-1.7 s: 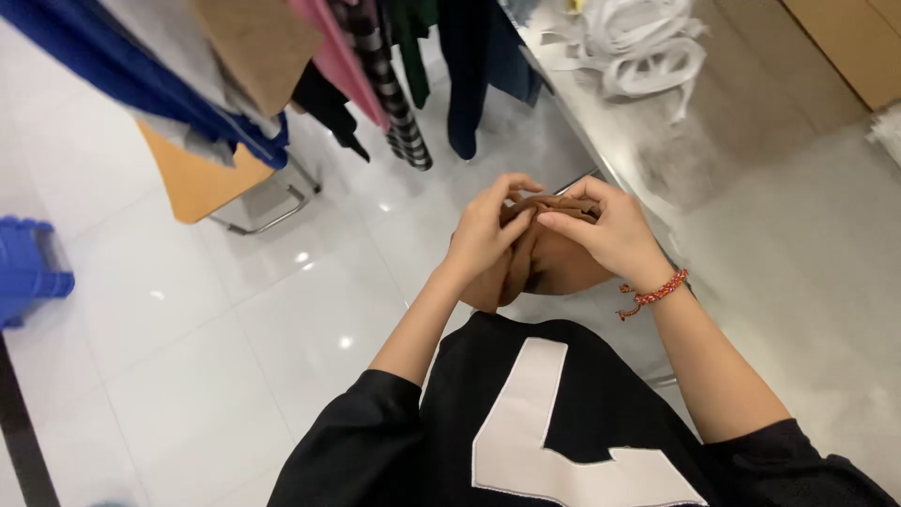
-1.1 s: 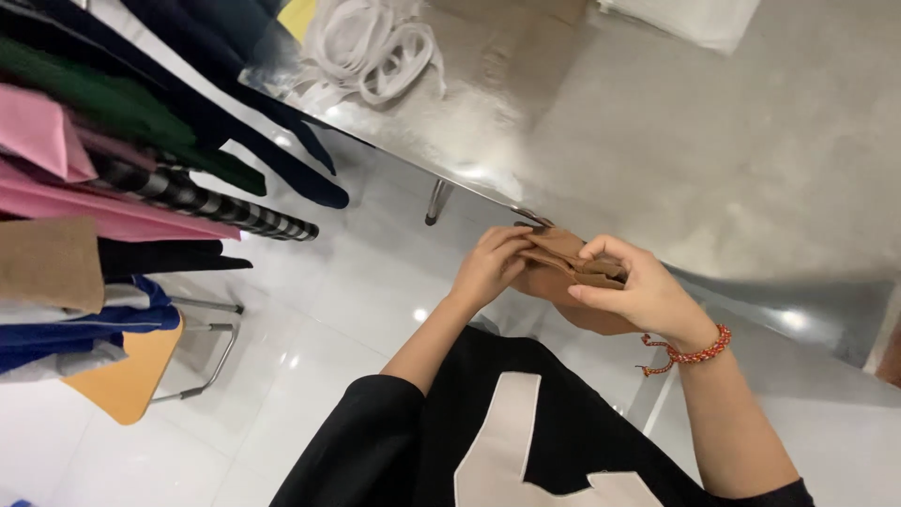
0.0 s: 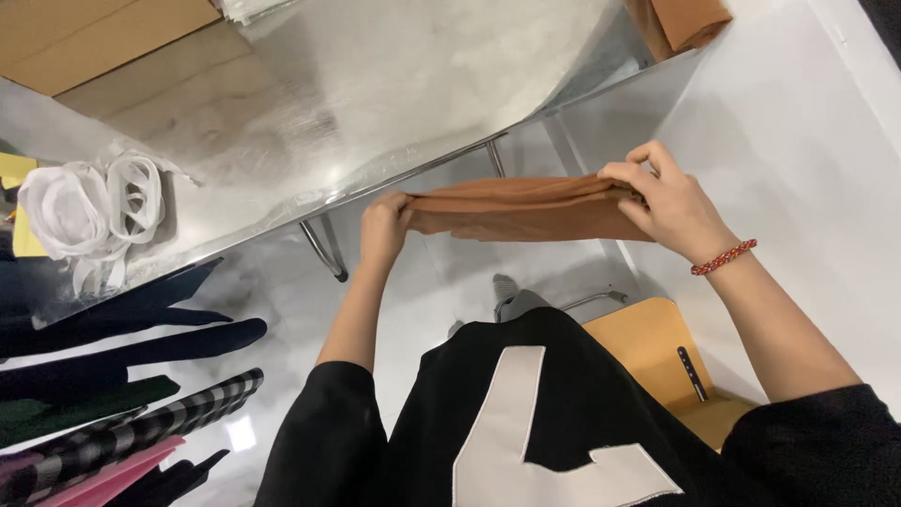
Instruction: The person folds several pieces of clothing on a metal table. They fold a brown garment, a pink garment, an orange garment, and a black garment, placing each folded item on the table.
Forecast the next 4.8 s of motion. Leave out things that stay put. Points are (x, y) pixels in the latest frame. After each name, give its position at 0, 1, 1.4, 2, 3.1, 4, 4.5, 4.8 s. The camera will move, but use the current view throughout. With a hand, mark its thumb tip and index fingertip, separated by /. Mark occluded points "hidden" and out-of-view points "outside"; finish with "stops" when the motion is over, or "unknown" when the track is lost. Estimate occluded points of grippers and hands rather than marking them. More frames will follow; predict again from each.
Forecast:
brown T-shirt: (524, 210) (452, 260) (462, 236) (477, 248) (514, 221) (452, 88) outside outside
left hand: (413, 212)/(414, 203) (324, 240)/(327, 233) (350, 253)/(353, 249) (360, 267)/(358, 271) (363, 265)/(357, 281) (288, 138)/(275, 141) (295, 8)/(298, 17) outside/(311, 5)
right hand: (626, 197)/(605, 171) (544, 232)/(547, 231) (603, 169)/(603, 164) (569, 148)/(567, 153) (714, 43)/(725, 66) unknown

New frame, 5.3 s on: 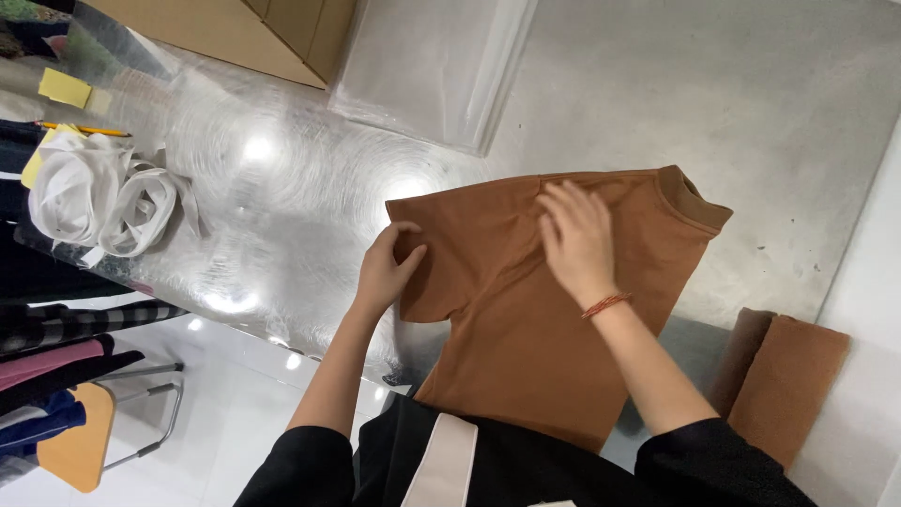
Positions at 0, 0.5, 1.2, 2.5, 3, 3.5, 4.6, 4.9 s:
brown T-shirt: (535, 296) (541, 303) (538, 352) (557, 330) (562, 301) (563, 299) (544, 345) (539, 351)
left hand: (421, 246)/(413, 225) (420, 279)/(401, 222) (436, 307)/(467, 259) (557, 236)/(573, 217) (545, 183)/(541, 165) (530, 207)/(555, 170) (515, 255)/(532, 201) (502, 258)/(513, 248)
right hand: (547, 215)/(547, 194) (492, 271)/(508, 232) (489, 324)/(482, 302) (657, 316)/(677, 284) (691, 231)/(720, 218) (695, 223)/(708, 212) (614, 296)/(633, 270) (627, 307)/(637, 299)

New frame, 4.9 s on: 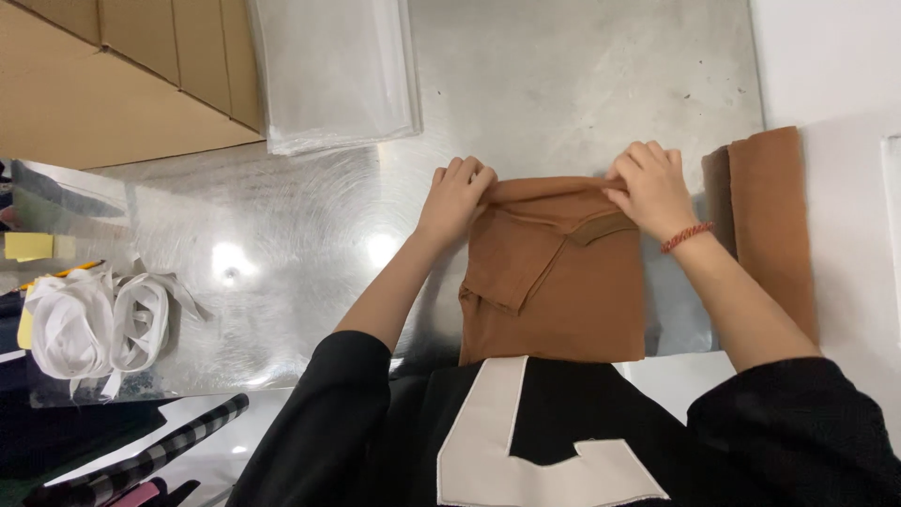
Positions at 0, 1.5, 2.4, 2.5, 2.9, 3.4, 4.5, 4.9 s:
brown T-shirt: (553, 268) (552, 319) (534, 278) (533, 284) (532, 297) (532, 294) (526, 298) (519, 302)
left hand: (482, 203)/(487, 187) (484, 276)/(471, 254) (462, 222)/(466, 190) (463, 227)/(467, 197) (461, 265)/(470, 244) (467, 256)/(475, 209) (448, 248)/(452, 211) (458, 275)/(453, 239)
right hand: (609, 194)/(613, 180) (612, 274)/(620, 249) (596, 206)/(600, 185) (598, 214)/(601, 199) (566, 242)/(577, 214) (560, 248)/(567, 211) (550, 243)/(553, 212) (545, 260)/(552, 221)

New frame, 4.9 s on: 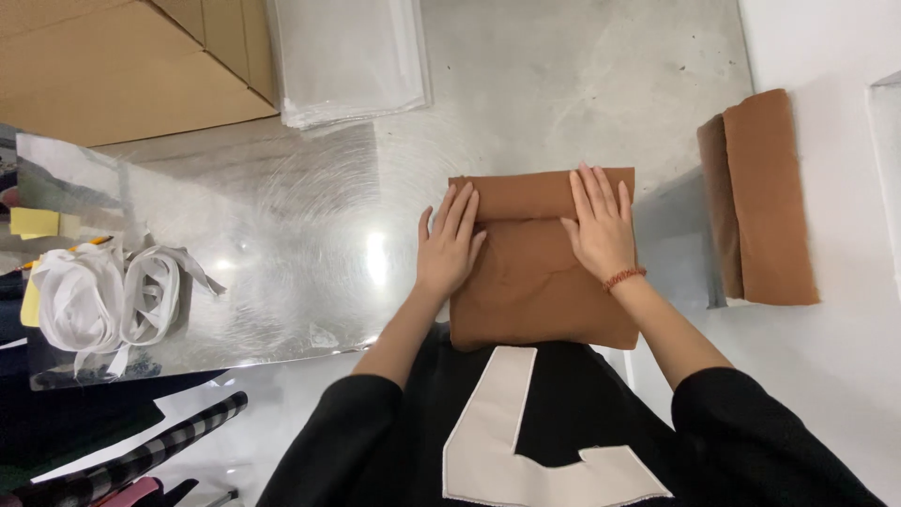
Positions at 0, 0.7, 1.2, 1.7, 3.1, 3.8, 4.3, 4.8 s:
brown T-shirt: (541, 256) (546, 270) (555, 274) (528, 209) (482, 227) (652, 196) (725, 207) (707, 237)
left hand: (481, 232)/(476, 194) (502, 212)/(502, 201) (513, 250)/(505, 222) (472, 195)/(469, 161) (459, 240)/(438, 206) (458, 251)/(454, 223) (459, 252)/(456, 224) (434, 288)/(428, 260)
right hand: (564, 217)/(570, 177) (559, 235)/(564, 203) (572, 253)/(580, 210) (561, 192)/(568, 156) (496, 267)/(509, 255) (656, 252)/(659, 219) (675, 265)/(715, 227) (458, 292)/(462, 272)

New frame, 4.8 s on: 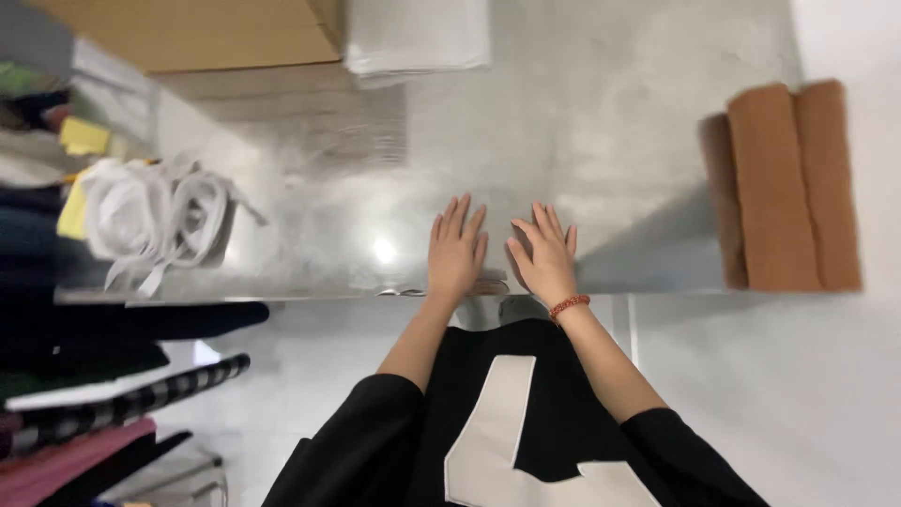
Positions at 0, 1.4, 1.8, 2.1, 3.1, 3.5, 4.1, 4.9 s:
left hand: (482, 236)/(480, 207) outside outside outside outside outside outside outside
right hand: (508, 240)/(511, 223) outside outside outside outside outside outside outside

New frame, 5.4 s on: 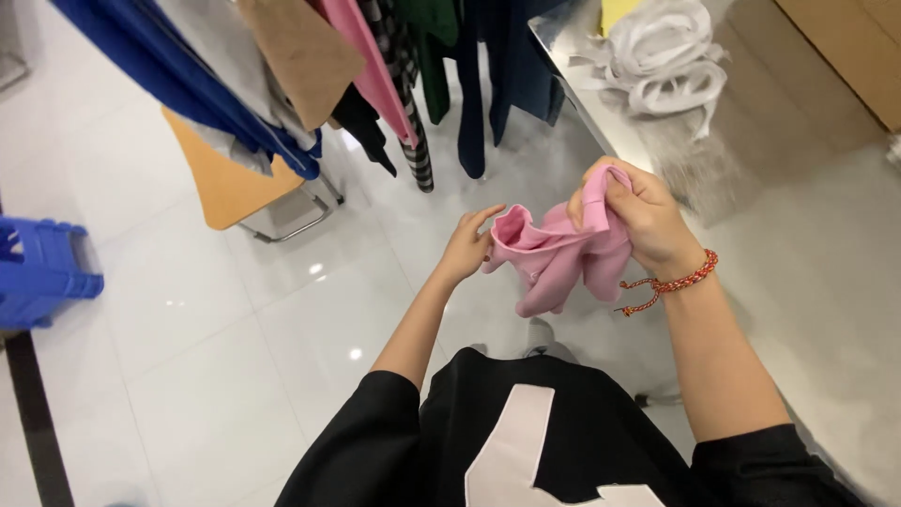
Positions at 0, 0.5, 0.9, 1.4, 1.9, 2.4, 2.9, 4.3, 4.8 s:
pink top: (563, 251) (624, 334) (691, 380) (674, 398) (667, 391) (630, 374) (616, 356) (646, 394) (670, 396)
left hand: (489, 232)/(501, 209) (559, 309)/(563, 301) (567, 320)/(569, 313) (575, 309)/(571, 316) (586, 293)/(577, 301) (599, 289)/(585, 289) (636, 343)/(633, 347) (618, 351)/(637, 336) (651, 330)/(675, 347)
right hand: (596, 171)/(579, 197) (722, 294)/(694, 303) (841, 387)/(826, 373) (811, 430)/(815, 423) (793, 438)/(779, 439) (742, 411)/(728, 404) (629, 351)/(616, 353) (666, 384)/(696, 391) (704, 423)/(739, 422)

